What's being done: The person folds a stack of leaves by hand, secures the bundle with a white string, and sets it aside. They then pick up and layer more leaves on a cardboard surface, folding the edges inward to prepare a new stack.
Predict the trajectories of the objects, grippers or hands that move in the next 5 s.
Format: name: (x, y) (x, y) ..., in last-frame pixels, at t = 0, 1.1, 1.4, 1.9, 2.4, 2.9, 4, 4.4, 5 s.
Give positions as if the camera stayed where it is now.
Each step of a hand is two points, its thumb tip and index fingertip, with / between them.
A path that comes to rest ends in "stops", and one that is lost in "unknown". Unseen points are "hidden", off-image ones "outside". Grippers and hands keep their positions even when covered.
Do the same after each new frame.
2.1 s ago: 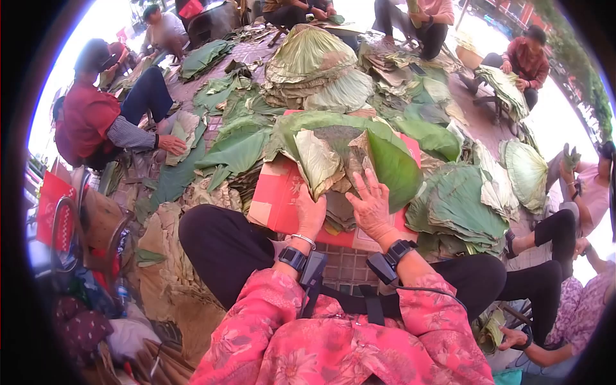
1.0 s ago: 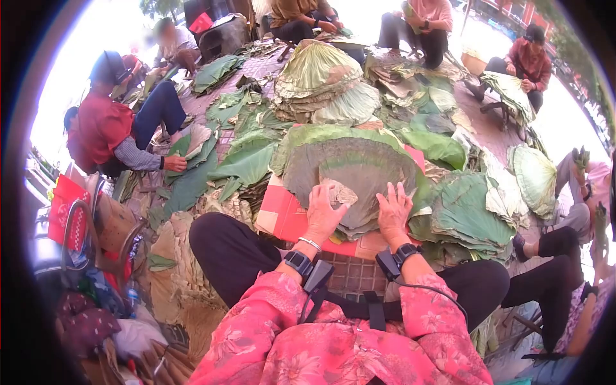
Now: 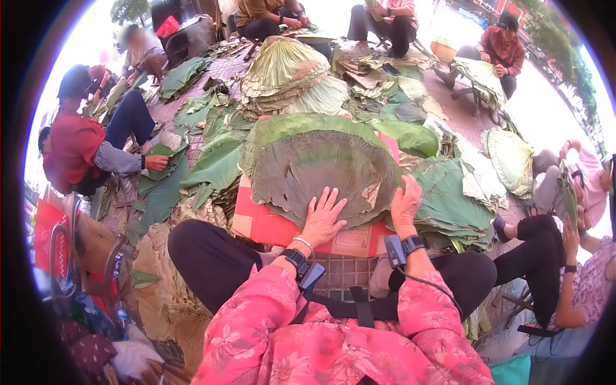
green and gray-brown lotus leaf bundle: (322, 171) (318, 170) (324, 171) (320, 169) (312, 170) (303, 172) (298, 174) (305, 170) (318, 170)
left hand: (343, 223)/(344, 200) (344, 212)/(344, 187) (345, 213)/(343, 193) (345, 210)/(343, 193) (339, 208)/(340, 189) (324, 191)/(311, 169) (275, 195)/(252, 192) (290, 183)/(278, 175) (330, 193)/(314, 175)
right hand: (399, 189)/(403, 178) (361, 192)/(382, 181) (408, 191)/(386, 192) (363, 200)/(389, 181) (365, 189)/(368, 180) (332, 217)/(333, 199) unknown

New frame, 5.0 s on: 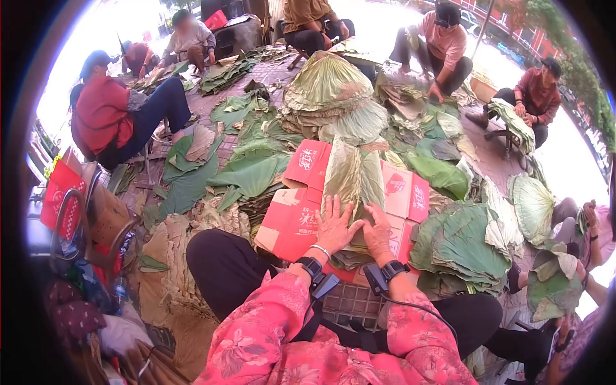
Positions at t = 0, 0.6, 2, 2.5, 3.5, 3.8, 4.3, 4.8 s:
green and gray-brown lotus leaf bundle: (352, 197) (355, 199) (342, 191) (346, 200) (337, 203) (336, 204) (333, 202) (380, 212)
white string: hidden hidden hidden hidden (462, 262) (408, 250) (384, 236) (374, 223)
left hand: (362, 224)/(349, 203) (365, 204)/(353, 204) (339, 212)/(321, 197) (343, 216)/(341, 212) (332, 213)/(330, 207) (332, 214)/(331, 209) (329, 211)/(330, 205) (366, 237)/(374, 227)
right hand: (364, 220)/(366, 208) (376, 229)/(389, 217) (324, 255)/(332, 226) (337, 262)/(347, 233) (518, 276)/(528, 269) (448, 278)/(454, 262) (427, 245)/(431, 248) (397, 234)/(395, 235)

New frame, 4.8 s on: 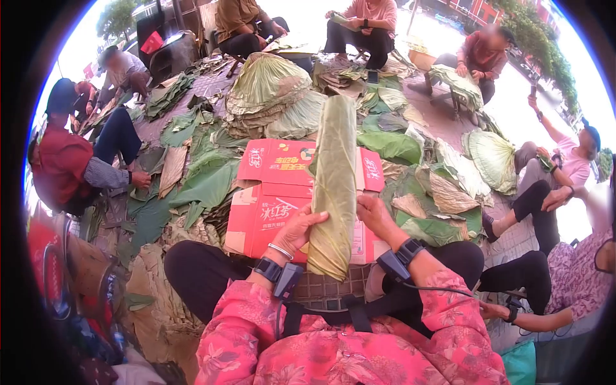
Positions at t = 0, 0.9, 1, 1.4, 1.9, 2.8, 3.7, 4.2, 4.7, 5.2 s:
green and gray-brown lotus leaf bundle: (333, 188) (313, 182) (315, 180) (310, 181) (307, 183) (318, 195) stops
white string: (332, 202) (307, 182) (307, 181) (311, 178) (310, 211) (319, 211) (318, 208) (317, 202) (329, 203) (328, 206)
left hand: (325, 214)/(331, 204) (312, 199)/(314, 186) (316, 197)/(319, 190) (320, 203)/(319, 199) (325, 200)/(327, 199) (320, 203)/(324, 197) (322, 202)/(324, 197) (317, 201)/(314, 200) (316, 203)/(309, 205) (329, 206)/(325, 210)
right hand: (356, 205)/(355, 207) (315, 200)/(315, 199) (316, 201)/(314, 197) (313, 194)/(310, 184) (323, 193)/(320, 190) (330, 194)/(325, 194) (321, 200)/(320, 199) (337, 187)/(335, 187) (347, 191)/(346, 192) (345, 189)/(345, 189)

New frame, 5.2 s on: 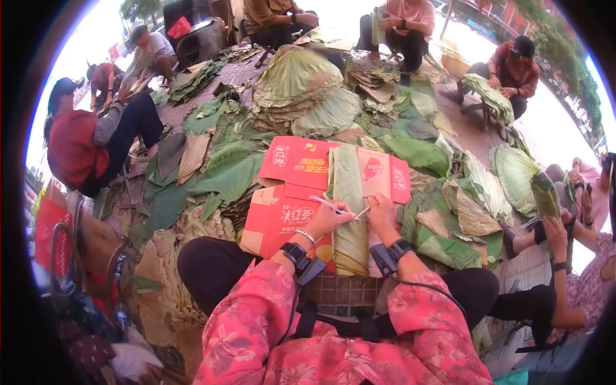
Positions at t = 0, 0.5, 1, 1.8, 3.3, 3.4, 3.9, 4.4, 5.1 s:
green and gray-brown lotus leaf bundle: (348, 209) (348, 209) (348, 209) (348, 209) (348, 209) (348, 209) (333, 186) (329, 163) (317, 164)
white string: (351, 215) (353, 211) (358, 199) (352, 214) (349, 217) (347, 217) (328, 195) (320, 207) (331, 197)
left hand: (353, 216)/(348, 219) (355, 216)/(354, 215) (353, 217)/(352, 215) (353, 215)/(350, 213) (337, 216)/(332, 210) (336, 213)/(331, 203) (312, 176)/(304, 165) (343, 174)/(335, 156) (328, 171)/(314, 150)
right hand: (370, 198)/(370, 199) (353, 200)/(350, 200) (359, 214)/(354, 207) (358, 216)/(356, 212) (369, 215)/(371, 209) (364, 221)/(372, 212) (343, 194)/(356, 175) (321, 226)/(329, 199) (330, 225)/(330, 197)

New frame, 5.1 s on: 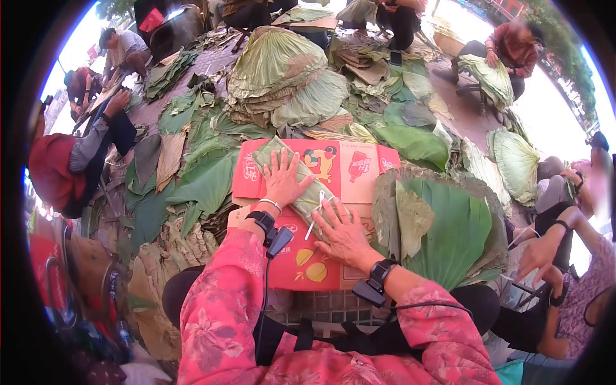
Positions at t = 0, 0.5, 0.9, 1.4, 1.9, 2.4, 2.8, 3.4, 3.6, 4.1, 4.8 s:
green and gray-brown lotus leaf bundle: (296, 185) (302, 189) (333, 218) (437, 344) (475, 343) outside outside outside outside outside hidden
white string: (318, 207) (319, 208) (329, 225) (433, 323) (470, 339) (469, 355) hidden hidden hidden hidden hidden
white string: hidden hidden (382, 213) (382, 213) (382, 250) (355, 319) (340, 316) (316, 310) stops
fan-shaped green lotus leaf stack: (441, 229) (441, 229) (441, 229) (441, 229) (441, 229) (441, 229) (441, 229) (439, 239) (441, 236) (443, 233) (374, 201)
left hand: (313, 178)/(295, 152) (309, 177)/(292, 154) (320, 199)/(304, 176) (324, 207)/(314, 191) (363, 258)/(360, 254) (333, 319)/(325, 318) (341, 313)/(338, 297) (399, 276)/(389, 273) (412, 264)/(397, 269) (408, 233)/(404, 233) (323, 209)/(322, 201)
right hand: (318, 244)/(317, 213) (322, 229)/(331, 201) (334, 243)/(345, 226) (439, 334)/(438, 309) (467, 349)/(476, 345) (511, 300)/(520, 290) (456, 267)/(466, 239) (478, 246)/(493, 230) (479, 244)/(493, 228) (481, 242)/(489, 239) (445, 228)/(454, 217)

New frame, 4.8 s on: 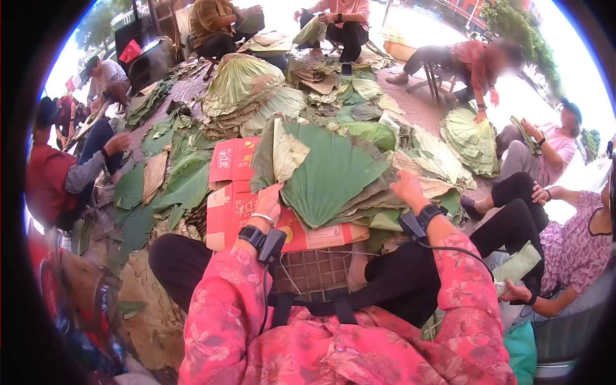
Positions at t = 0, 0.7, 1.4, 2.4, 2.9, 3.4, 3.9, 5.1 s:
fan-shaped green lotus leaf stack: (325, 173) (268, 178) (268, 176) (281, 178) (282, 173) (275, 171) (248, 173) (253, 187)
left hand: (283, 181)/(282, 176) (243, 196)/(243, 194) (267, 182)/(258, 166) (279, 201)/(266, 181) (311, 207)/(313, 195) (299, 182)/(302, 181) (282, 188)/(280, 184) (223, 210)/(224, 210)
right hand: (392, 185)/(399, 176) (292, 210)/(290, 191) (293, 211)/(292, 193) (334, 197)/(339, 200) (342, 196)/(341, 197) (323, 181)/(327, 170) (293, 198)/(294, 175) unknown

